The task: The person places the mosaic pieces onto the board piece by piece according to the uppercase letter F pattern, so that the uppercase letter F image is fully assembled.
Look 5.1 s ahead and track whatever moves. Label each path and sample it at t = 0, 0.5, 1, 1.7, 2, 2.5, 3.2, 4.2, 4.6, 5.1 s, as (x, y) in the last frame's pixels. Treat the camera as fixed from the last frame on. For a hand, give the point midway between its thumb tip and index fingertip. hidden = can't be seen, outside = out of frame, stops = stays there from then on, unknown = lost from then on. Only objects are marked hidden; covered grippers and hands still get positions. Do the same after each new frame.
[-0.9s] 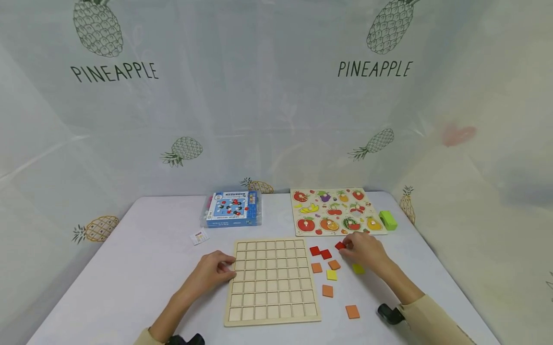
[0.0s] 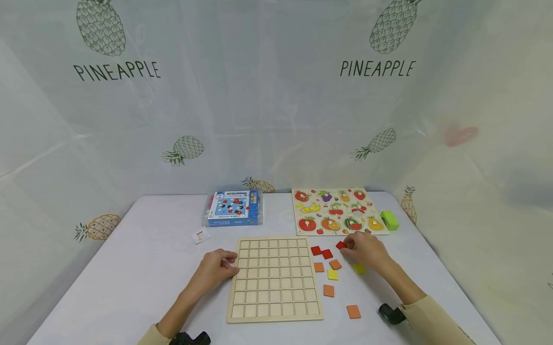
red square tile: (340, 245) (337, 244) (314, 245) (287, 250) stops
right hand: (346, 252) (342, 250) (318, 250) (290, 255) (287, 255) (287, 254) (315, 252) (330, 259) stops

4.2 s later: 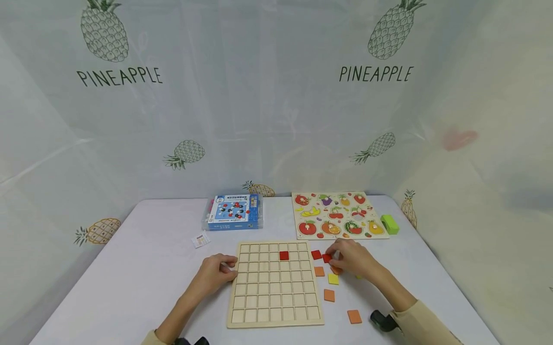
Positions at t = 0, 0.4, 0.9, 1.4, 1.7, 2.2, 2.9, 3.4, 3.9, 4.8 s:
red square tile: (327, 258) (326, 258) (326, 255) (316, 251) (304, 251) (284, 253) (274, 255) stops
right hand: (330, 263) (330, 263) (331, 261) (318, 257) (306, 258) (288, 259) (276, 260) (275, 259) (279, 258) (312, 256)

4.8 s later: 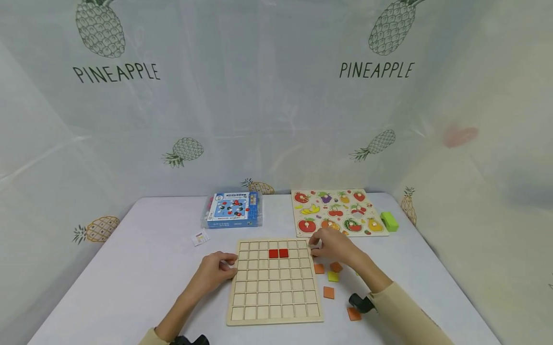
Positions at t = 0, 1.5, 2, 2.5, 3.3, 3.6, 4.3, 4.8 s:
red square tile: hidden (318, 251) (309, 249) (287, 251) (263, 253) stops
right hand: (312, 254) (320, 256) (311, 255) (289, 256) (264, 259) (264, 258) (291, 255) (333, 268)

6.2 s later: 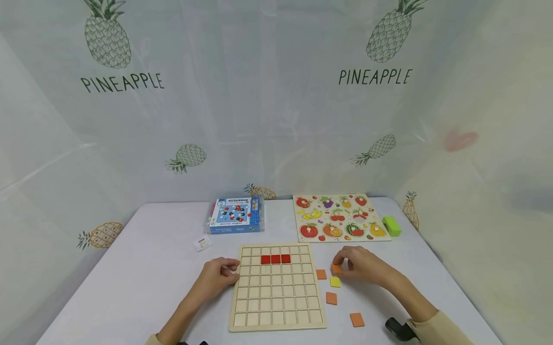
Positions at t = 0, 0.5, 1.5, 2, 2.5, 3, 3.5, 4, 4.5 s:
orange square tile: (336, 268) (320, 265) (276, 271) (266, 268) stops
right hand: (338, 274) (324, 271) (276, 276) (267, 274) (264, 274) (272, 272) (305, 283) (329, 301) (335, 307)

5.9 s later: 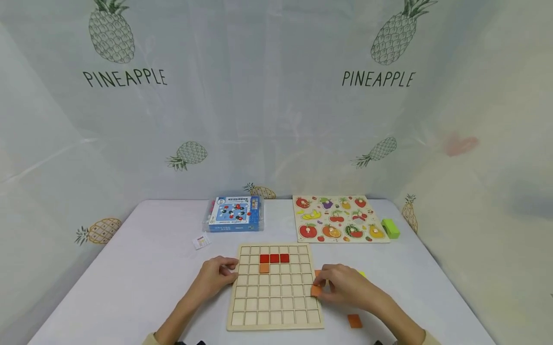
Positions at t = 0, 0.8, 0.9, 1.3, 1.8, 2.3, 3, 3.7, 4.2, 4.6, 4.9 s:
orange square tile: (316, 290) (278, 282) (275, 281) (267, 279) stops
right hand: (318, 298) (278, 287) (275, 286) (267, 283) (265, 282) (264, 282) (298, 281) (347, 310) (357, 324) stops

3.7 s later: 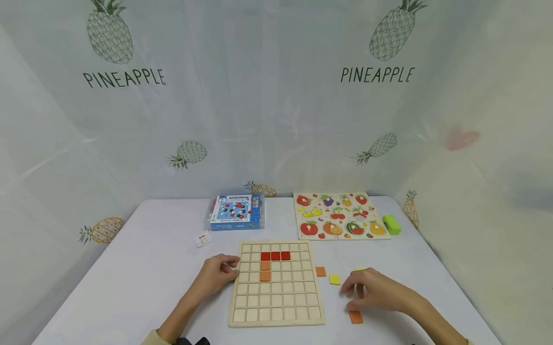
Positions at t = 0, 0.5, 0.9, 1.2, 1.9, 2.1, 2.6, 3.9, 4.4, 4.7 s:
orange square tile: (356, 317) (354, 316) (353, 311) (353, 311) (346, 305) (338, 299) (312, 289) (265, 286) stops
right hand: (348, 306) (358, 320) (357, 318) (357, 319) (350, 311) (341, 306) (313, 295) (264, 293) stops

